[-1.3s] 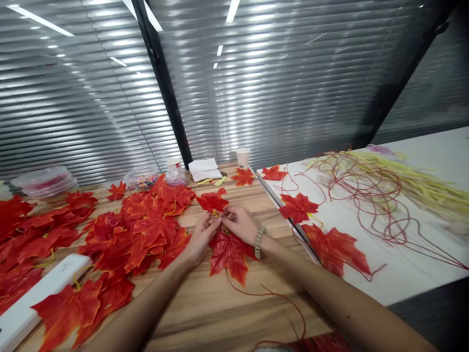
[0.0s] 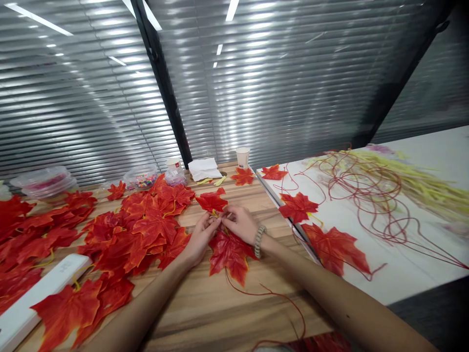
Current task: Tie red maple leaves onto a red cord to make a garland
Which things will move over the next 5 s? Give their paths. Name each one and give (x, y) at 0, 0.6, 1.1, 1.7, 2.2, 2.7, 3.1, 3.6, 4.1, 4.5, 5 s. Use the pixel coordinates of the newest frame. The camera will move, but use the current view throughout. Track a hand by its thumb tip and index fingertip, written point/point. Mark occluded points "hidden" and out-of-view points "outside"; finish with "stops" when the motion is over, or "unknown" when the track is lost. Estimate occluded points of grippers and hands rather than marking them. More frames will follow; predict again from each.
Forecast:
pair of red maple leaves joined at the stems: (226, 244) (226, 245) (218, 247) (206, 223) (217, 231) (228, 231) (226, 235) (223, 250) (224, 265) (225, 265) (215, 246)
red cord: (264, 294) (262, 294) (257, 296) (232, 303) (242, 295) (231, 299) (246, 298) (241, 308) (242, 303) (242, 298) (243, 294)
left hand: (223, 218)/(221, 214) (223, 220)/(219, 218) (217, 216)/(215, 210) (213, 213)/(214, 217) (219, 219)/(218, 213) (216, 217)/(218, 229) (218, 217)/(220, 218) (206, 221)/(195, 218) (224, 237)/(218, 208) (233, 245)/(234, 220) (212, 227)/(220, 207)
right hand: (224, 220)/(219, 219) (223, 219)/(218, 219) (216, 220)/(210, 218) (211, 223)/(216, 220) (222, 209)/(227, 210) (225, 205)/(229, 207) (219, 211)/(223, 211) (211, 227)/(215, 227) (212, 232)/(214, 239) (215, 226)/(212, 229) (212, 222)/(215, 224)

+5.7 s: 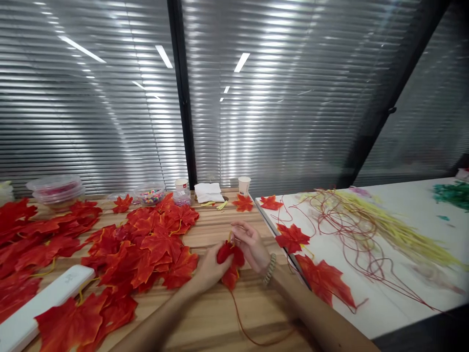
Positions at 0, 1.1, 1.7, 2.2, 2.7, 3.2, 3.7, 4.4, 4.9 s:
pair of red maple leaves joined at the stems: (231, 260) (222, 234) (221, 249) (218, 229) (208, 240) (208, 251) (206, 252) (235, 250) (223, 239)
red cord: (243, 327) (238, 307) (242, 314) (243, 299) (242, 311) (243, 320) (241, 313) (241, 303) (239, 301)
right hand: (234, 231)/(233, 224) (226, 221)/(225, 216) (221, 237)/(220, 233) (226, 227)/(222, 218) (214, 245)/(217, 221) (215, 244)/(221, 221) (209, 251)/(209, 232) (230, 231)/(217, 228) (230, 228)/(222, 234)

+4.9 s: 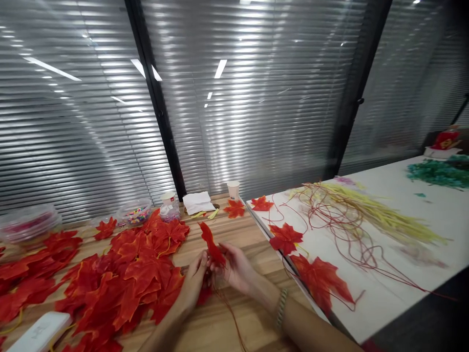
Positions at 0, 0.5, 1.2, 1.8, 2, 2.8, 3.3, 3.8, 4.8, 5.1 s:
pair of red maple leaves joined at the stems: (213, 254) (215, 251) (224, 255) (228, 255) (229, 258) (239, 246) (235, 253) (225, 249) (217, 253) (231, 236)
red cord: (235, 322) (236, 324) (244, 346) (245, 339) (244, 335) (255, 344) (258, 344) (255, 340) (251, 336) (249, 332)
left hand: (209, 252)/(213, 261) (211, 251)/(213, 263) (226, 263)/(225, 276) (225, 264)/(223, 274) (220, 261)/(219, 271) (233, 274)/(230, 252) (225, 264)/(225, 246) (220, 261)/(219, 250) (220, 262)/(223, 256) (219, 262)/(219, 263)

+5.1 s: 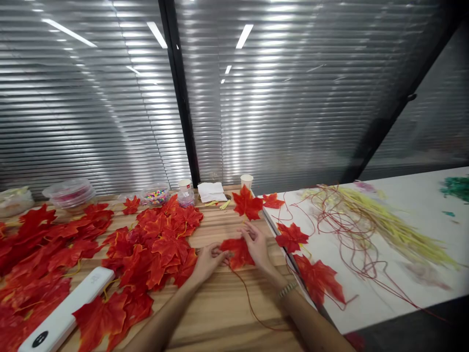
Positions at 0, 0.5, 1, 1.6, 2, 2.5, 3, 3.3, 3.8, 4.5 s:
pair of red maple leaves joined at the stems: (242, 231) (240, 233) (250, 228) (247, 230) (245, 232) (255, 228) (277, 239) (297, 249) (245, 226) (251, 220)
red cord: (251, 309) (254, 313) (249, 311) (249, 290) (254, 314) (259, 300) (265, 294) (264, 295) (254, 285) (252, 281)
left hand: (230, 252)/(229, 251) (228, 253)/(227, 246) (225, 254)/(229, 253) (232, 266)/(240, 260) (232, 261)/(236, 257) (229, 259)/(232, 258) (228, 256)/(228, 259) (228, 260)/(227, 261) (222, 253)/(222, 252) unknown
right hand: (242, 229)/(241, 222) (241, 233)/(239, 223) (251, 225)/(250, 220) (246, 229)/(246, 223) (244, 230)/(243, 223) (250, 229)/(251, 223) unknown

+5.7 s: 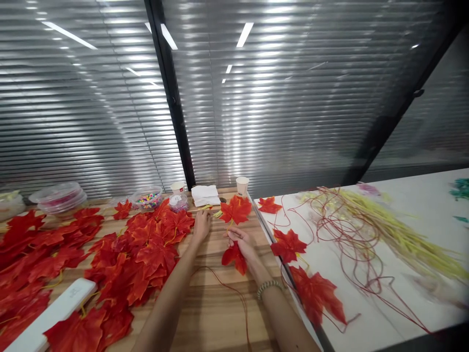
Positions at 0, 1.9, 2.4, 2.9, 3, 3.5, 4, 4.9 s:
pair of red maple leaves joined at the stems: (235, 232) hidden hidden (175, 258) (191, 261) (212, 278) (200, 262) (200, 251)
red cord: (242, 298) (233, 349) (239, 348) (242, 324) (239, 323) (235, 348) (225, 336) (227, 328)
right hand: (228, 233)/(228, 231) (207, 268)/(212, 258) (221, 260)/(220, 262) (234, 233)/(236, 237) (228, 235)/(231, 238) (231, 234)/(233, 229) (215, 247)/(214, 252) (219, 246)/(218, 247)

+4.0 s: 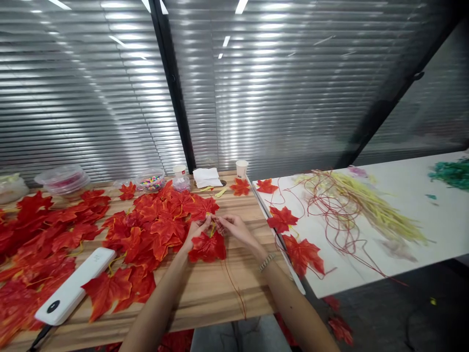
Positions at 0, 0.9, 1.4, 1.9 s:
pair of red maple leaves joined at the stems: (207, 231) (206, 223) (198, 226) (203, 225)
red cord: (231, 280) (233, 274) (240, 266) (231, 276)
left hand: (211, 218)/(215, 218) (210, 217)/(214, 218) (202, 213)/(201, 210) (212, 217)/(213, 216)
right hand: (220, 218)/(218, 223) (224, 216)/(222, 218) (234, 207)/(236, 211) (213, 226)/(217, 233)

